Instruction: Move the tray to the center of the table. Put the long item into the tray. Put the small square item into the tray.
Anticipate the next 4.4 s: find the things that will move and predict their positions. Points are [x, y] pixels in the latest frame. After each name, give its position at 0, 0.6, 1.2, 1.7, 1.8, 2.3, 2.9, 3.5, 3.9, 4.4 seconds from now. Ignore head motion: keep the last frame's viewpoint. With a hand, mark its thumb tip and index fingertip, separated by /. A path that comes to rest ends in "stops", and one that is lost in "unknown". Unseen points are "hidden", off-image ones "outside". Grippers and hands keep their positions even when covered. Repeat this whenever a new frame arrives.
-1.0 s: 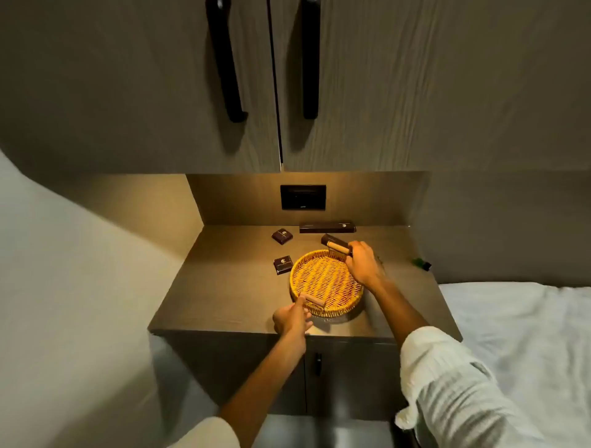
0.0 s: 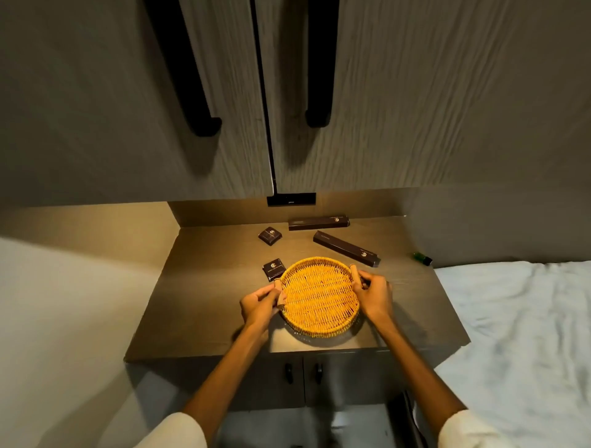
long dark brown box: [319, 223] [319, 223] [319, 227] [302, 233] [306, 258] [300, 272] [299, 287] stops
long dark brown box: [345, 248] [343, 246] [345, 247] [336, 245] [330, 256] [328, 269] [333, 278] stops
small square brown box: [270, 236] [270, 236] [270, 236] [270, 236] [270, 236] [270, 236] [270, 236] [262, 238] [267, 230] [321, 297]
small square brown box: [273, 269] [273, 269] [273, 269] [273, 269] [273, 269] [273, 269] [273, 269] [272, 273] [272, 271] [304, 262]
left hand: [277, 293]/[276, 288] [302, 239]/[304, 220] [306, 232]/[307, 219] [304, 251]/[297, 244] [310, 270]/[305, 261] [314, 291]/[305, 273] [293, 278]/[289, 263] [275, 278]/[273, 256] [269, 278]/[269, 262] [303, 273]/[304, 254]
right hand: [354, 284]/[353, 274] [346, 252]/[344, 241] [348, 250]/[348, 241] [333, 256]/[338, 248] [328, 269]/[331, 260] [325, 288]/[329, 268] [322, 268]/[324, 263] [263, 245]/[268, 232] [267, 239]/[270, 226] [318, 310]/[317, 292]

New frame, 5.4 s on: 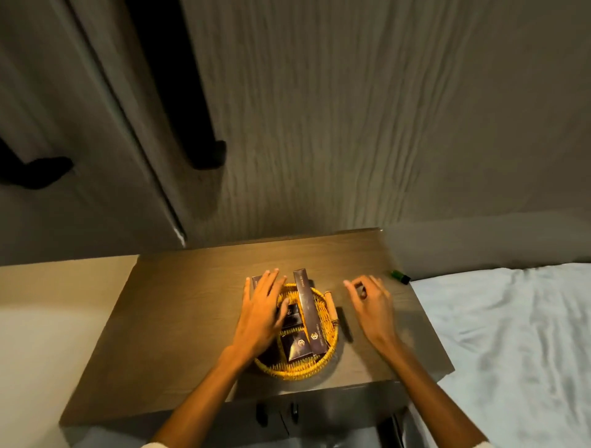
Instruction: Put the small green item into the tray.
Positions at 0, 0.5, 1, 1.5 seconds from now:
small green bottle with black cap: [400, 276] [351, 276] [293, 276] hidden
left hand: [288, 298]/[283, 275] [315, 299]/[301, 271] [271, 303]/[261, 279] [267, 317]/[259, 290]
right hand: [347, 287]/[346, 290] [396, 290]/[396, 270] [293, 281]/[286, 270] [282, 301]/[281, 286]

